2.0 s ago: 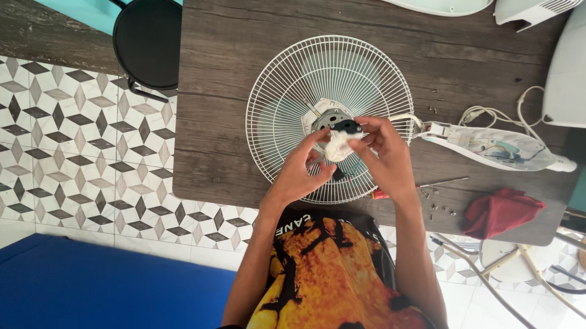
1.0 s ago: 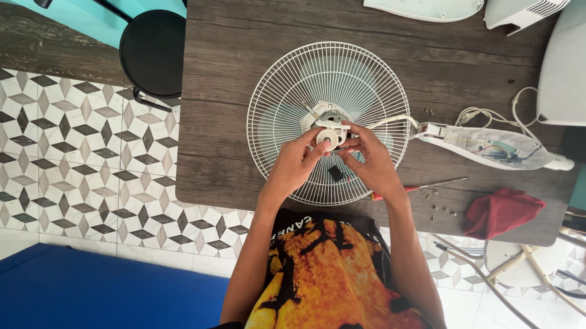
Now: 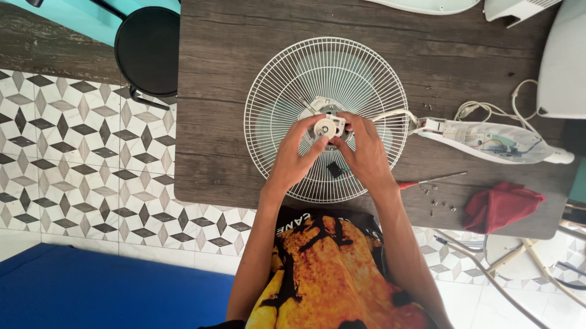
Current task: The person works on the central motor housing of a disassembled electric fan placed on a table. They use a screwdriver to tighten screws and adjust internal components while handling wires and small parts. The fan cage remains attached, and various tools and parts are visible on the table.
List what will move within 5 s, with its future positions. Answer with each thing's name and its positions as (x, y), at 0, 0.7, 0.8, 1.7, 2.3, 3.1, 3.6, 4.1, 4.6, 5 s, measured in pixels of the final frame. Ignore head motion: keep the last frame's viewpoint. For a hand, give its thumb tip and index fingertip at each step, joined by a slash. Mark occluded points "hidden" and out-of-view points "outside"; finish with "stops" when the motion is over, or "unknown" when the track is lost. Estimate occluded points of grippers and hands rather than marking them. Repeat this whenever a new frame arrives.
white plastic oscillation gearbox: (329, 127) (337, 135) (337, 136) (342, 120) (338, 121) (358, 119) (375, 121) (351, 121) (349, 120) (344, 122)
left hand: (326, 139)/(323, 119) (325, 147)/(317, 109) (326, 137)/(310, 98) (333, 141)/(329, 114) (338, 141)/(330, 115) (324, 136)/(332, 117) (307, 126)/(318, 113) (341, 127)/(345, 105) (329, 123)/(338, 108) (334, 122)/(331, 113)
right hand: (330, 139)/(340, 115) (335, 147)/(345, 123) (335, 148)/(344, 125) (344, 138)/(357, 121) (345, 148)/(351, 121) (345, 140)/(362, 114) (355, 141)/(376, 114) (338, 142)/(359, 106) (343, 137)/(351, 113) (334, 135)/(350, 115)

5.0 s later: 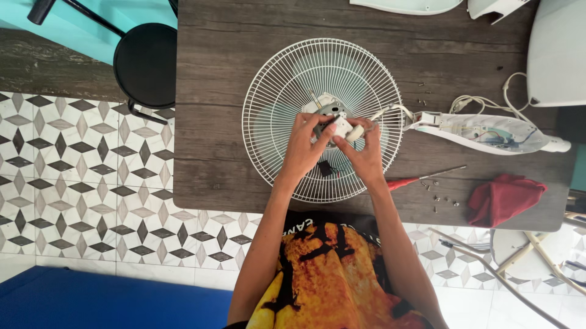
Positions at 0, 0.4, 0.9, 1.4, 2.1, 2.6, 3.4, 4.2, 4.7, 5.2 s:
left hand: (334, 128)/(330, 120) (334, 131)/(322, 108) (334, 141)/(320, 103) (336, 142)/(324, 104) (334, 143)/(326, 103) (335, 143)/(325, 101) (333, 144)/(329, 104) (337, 141)/(326, 105) (337, 137)/(323, 107) (339, 142)/(324, 106)
right hand: (334, 140)/(349, 121) (334, 140)/(348, 118) (327, 139)/(354, 107) (330, 129)/(345, 104) (329, 124)/(349, 106) (332, 129)/(346, 104) (330, 127)/(346, 103) (332, 128)/(343, 102) (332, 133)/(345, 106) (334, 132)/(347, 107)

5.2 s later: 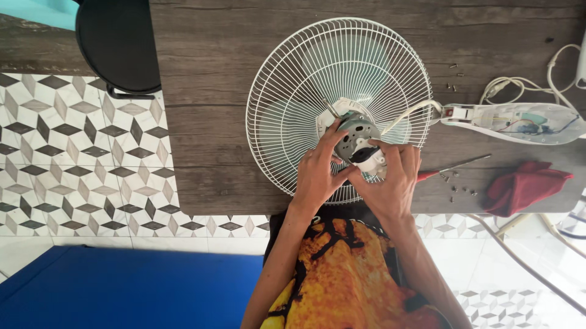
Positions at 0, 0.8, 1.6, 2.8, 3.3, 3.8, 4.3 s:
white plastic oscillation gearbox: (369, 158) (361, 147) (365, 142) (367, 131) (366, 140) (361, 136) (358, 152)
left hand: (359, 170)/(344, 132) (346, 168)/(347, 131) (349, 149)/(343, 133) (342, 146)/(342, 120) (354, 152)/(346, 114) (358, 150)/(340, 123) (359, 162)/(343, 133)
right hand: (355, 169)/(373, 143) (351, 161)/(369, 131) (365, 161)/(370, 132) (347, 154)/(377, 114) (351, 160)/(372, 115) (370, 186)/(431, 143) (407, 221)/(419, 195)

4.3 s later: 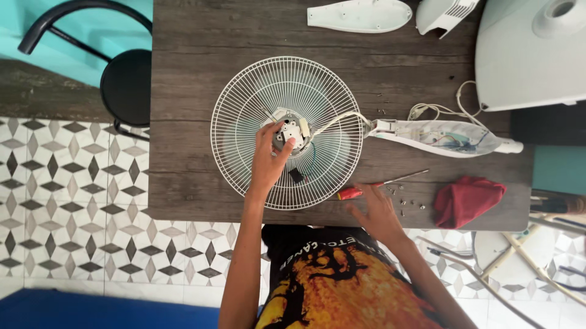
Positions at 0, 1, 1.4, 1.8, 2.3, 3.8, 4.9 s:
small metal screw: (383, 98) (383, 98) (384, 108) (376, 106) (273, 106) hidden hidden
left hand: (293, 140)/(283, 122) (292, 145)/(273, 126) (296, 144)/(273, 124) (295, 147)/(274, 121) (286, 143)/(265, 122) (296, 146)/(276, 127) (299, 157)/(278, 129)
right hand: (349, 207)/(358, 183) (400, 112)/(398, 109) (385, 111)/(386, 107) (377, 103)/(383, 100) (282, 117)/(283, 111) (298, 134)/(298, 130) (299, 128)/(304, 125)

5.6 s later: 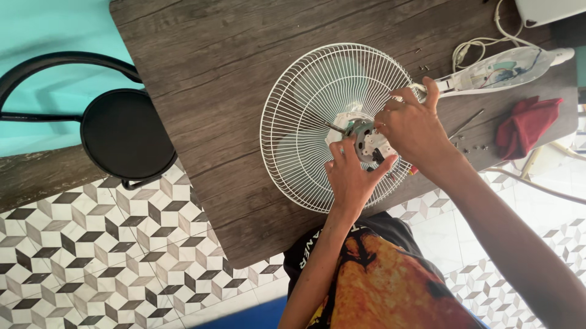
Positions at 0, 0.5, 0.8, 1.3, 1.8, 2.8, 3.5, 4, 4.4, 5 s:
white plastic oscillation gearbox: (379, 147) (378, 150) (383, 149) (377, 151) (368, 162) (373, 157) (372, 153) (369, 154) (370, 167) (377, 166)
left hand: (395, 161)/(353, 141) (396, 163)/(355, 142) (395, 163)/(353, 140) (389, 167)/(369, 142) (378, 177)/(363, 150) (382, 174)/(366, 145) (377, 169)/(363, 141) (376, 176)/(360, 140) (360, 156)/(359, 150) (356, 154)/(359, 145)
right hand: (379, 129)/(382, 125) (383, 130)/(381, 123) (392, 115)/(388, 108) (386, 158)/(380, 136) (428, 74)/(424, 70) (449, 127)/(450, 122) (384, 173)/(388, 168) (379, 172)/(382, 166) (378, 179)/(386, 174) (384, 181)/(392, 179)

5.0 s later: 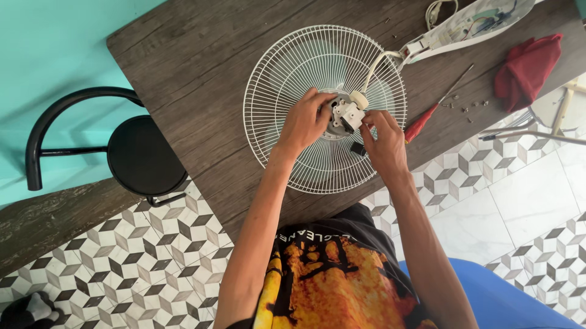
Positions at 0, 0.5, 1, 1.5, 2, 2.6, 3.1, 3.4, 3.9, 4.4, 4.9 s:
white plastic oscillation gearbox: (352, 113) (347, 114) (341, 113) (339, 110) (340, 110) (335, 109) (335, 108) (334, 109) (346, 113) (353, 121) (338, 135)
left hand: (328, 106)/(333, 99) (334, 119)/(332, 97) (351, 134)/(331, 99) (345, 127)/(340, 94) (344, 127)/(333, 104) (342, 130)/(319, 98) (342, 130)/(318, 95) (347, 133)/(321, 96) (351, 139)/(332, 104) (346, 137)/(332, 111) (329, 116)/(332, 117)
right hand: (361, 127)/(367, 121) (357, 124)/(363, 120) (352, 123)/(355, 115) (356, 116)/(359, 110) (359, 118)/(358, 114) (377, 121)/(369, 125) (380, 101)/(372, 109) (379, 91)/(371, 108) (360, 112)/(370, 102) (369, 130)/(384, 129) (349, 145)/(367, 149)

